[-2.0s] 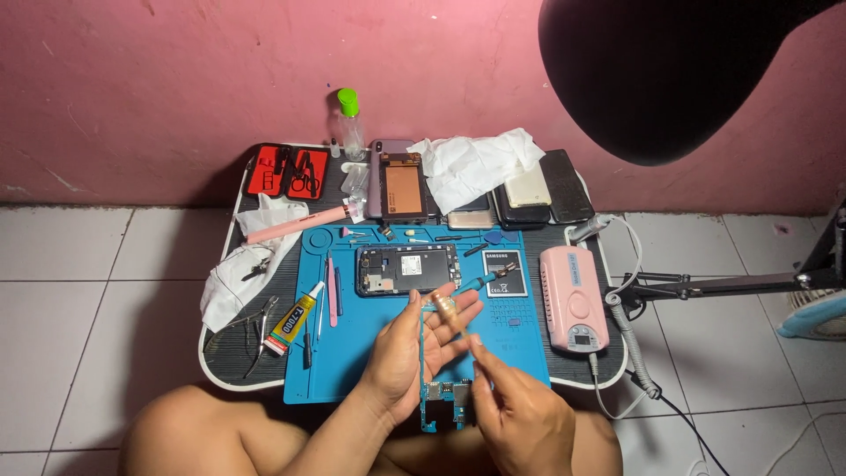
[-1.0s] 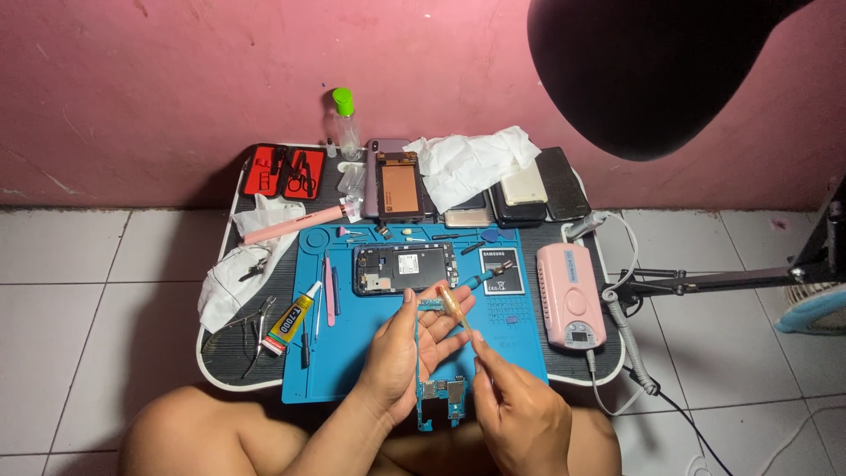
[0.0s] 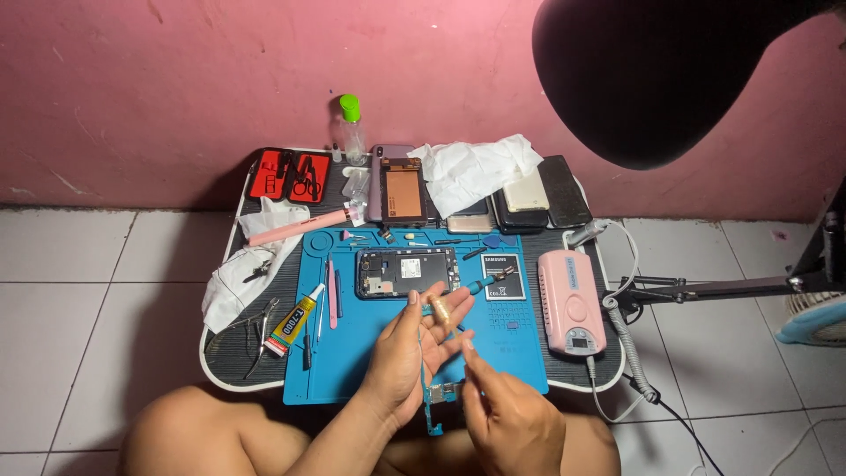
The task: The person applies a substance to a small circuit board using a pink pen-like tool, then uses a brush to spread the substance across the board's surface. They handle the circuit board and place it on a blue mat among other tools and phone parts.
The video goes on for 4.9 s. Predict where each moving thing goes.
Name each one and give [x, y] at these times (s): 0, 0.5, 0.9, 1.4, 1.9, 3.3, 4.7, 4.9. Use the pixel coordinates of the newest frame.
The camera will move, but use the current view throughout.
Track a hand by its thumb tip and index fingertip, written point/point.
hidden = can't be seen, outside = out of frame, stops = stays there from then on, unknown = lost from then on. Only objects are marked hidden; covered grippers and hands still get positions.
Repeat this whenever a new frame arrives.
small phone circuit board: [438, 390] [417, 359] [449, 347] [453, 341] [422, 351] [400, 354] [397, 345] [397, 345]
orange toothbrush: [456, 331] [501, 328] [500, 321] [502, 310] [479, 320] [495, 353] [312, 298] [294, 249]
left hand: [411, 295]/[444, 283] [356, 277]/[380, 251] [342, 287]/[367, 252] [112, 429]/[218, 420] [268, 437]/[285, 439] [369, 375]/[401, 321] [332, 277]/[338, 282] [291, 259]/[294, 268]
right hand: [475, 380]/[467, 346] [497, 361]/[492, 374] [479, 351]/[481, 355] [484, 334]/[476, 323] [454, 349]/[454, 347] [504, 390]/[499, 368] [295, 361]/[294, 318] [345, 389]/[340, 354]

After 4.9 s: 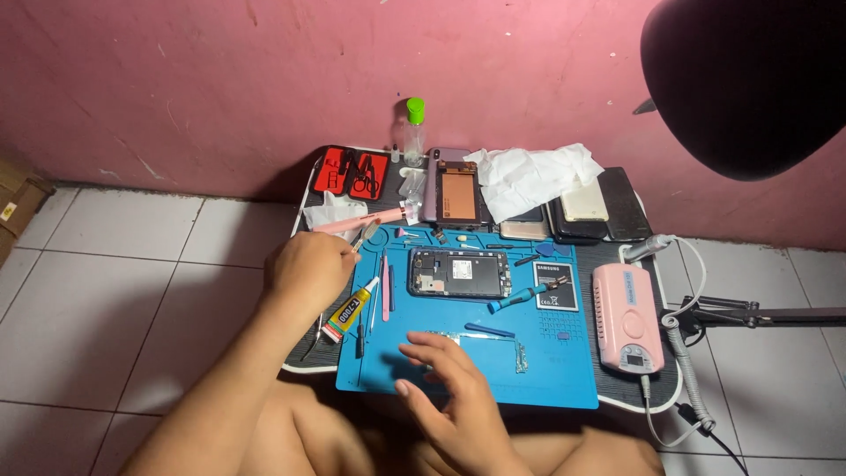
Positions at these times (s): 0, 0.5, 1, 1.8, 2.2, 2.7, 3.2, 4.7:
orange toothbrush: [354, 246] [351, 263] [349, 279] stops
tiny clear dropper bottle: [395, 153] [395, 153] [393, 151] [500, 355] [521, 365] [447, 369] [434, 364] [482, 365]
left hand: [352, 255]/[353, 264] [386, 221]/[372, 210] [391, 157]/[392, 149] [495, 363]/[494, 358] [454, 351]/[458, 316] [424, 381]/[416, 298] [425, 379]/[416, 301] [440, 379]/[436, 302]
right hand: [402, 385]/[397, 351] [546, 426]/[543, 406] unknown

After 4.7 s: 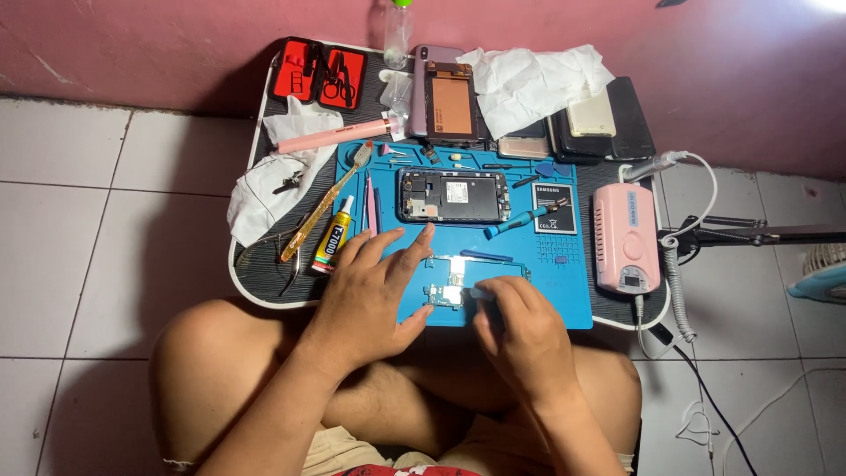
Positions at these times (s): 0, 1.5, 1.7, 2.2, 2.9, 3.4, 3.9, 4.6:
tiny clear dropper bottle: [481, 294] [540, 279] [547, 281] [550, 290] [493, 244] [440, 201] [372, 41] [379, 45]
pink pen-like tool: [333, 136] [333, 136] [333, 136] [333, 136] [333, 136] [333, 136] [333, 136] [373, 126]
left hand: [432, 309]/[431, 227] [434, 313]/[439, 231] [437, 312]/[441, 233] [438, 311]/[441, 233] [519, 313]/[524, 286] [436, 199]/[438, 178] [366, 46]/[371, 34] [387, 138]/[377, 120]
right hand: [484, 303]/[482, 288] [538, 287]/[540, 274] [546, 288]/[546, 277] [545, 295]/[547, 284] [497, 326]/[506, 318] [450, 248]/[454, 214] [531, 333]/[537, 307] [542, 326]/[546, 305]

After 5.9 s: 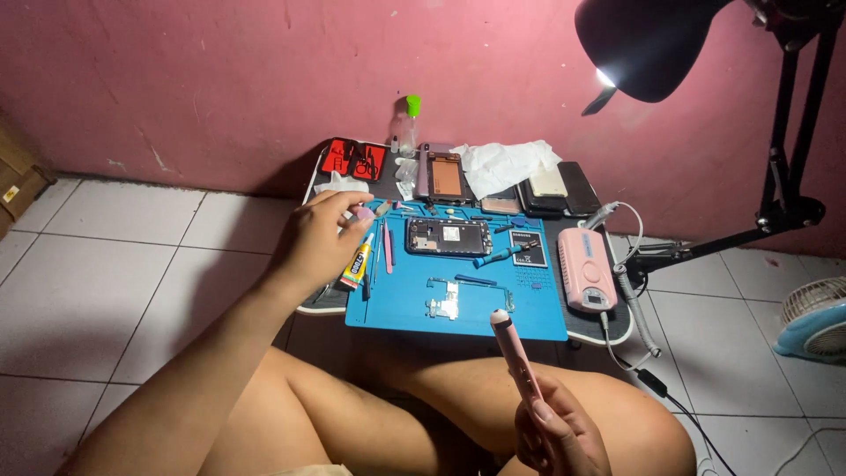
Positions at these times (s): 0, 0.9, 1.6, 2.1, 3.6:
pink pen-like tool: [520, 364] [503, 243] [534, 266] [560, 266] [572, 276]
small round pink cap: [362, 212] [396, 178] stops
left hand: [367, 216]/[372, 202] [511, 259]/[513, 225] [546, 279]/[552, 252] [516, 255]/[496, 238] [422, 386]/[413, 394]
right hand: [534, 398]/[507, 380] [505, 319]/[473, 301] [521, 335]/[493, 309] [579, 316]/[556, 298] [562, 297]/[550, 295]

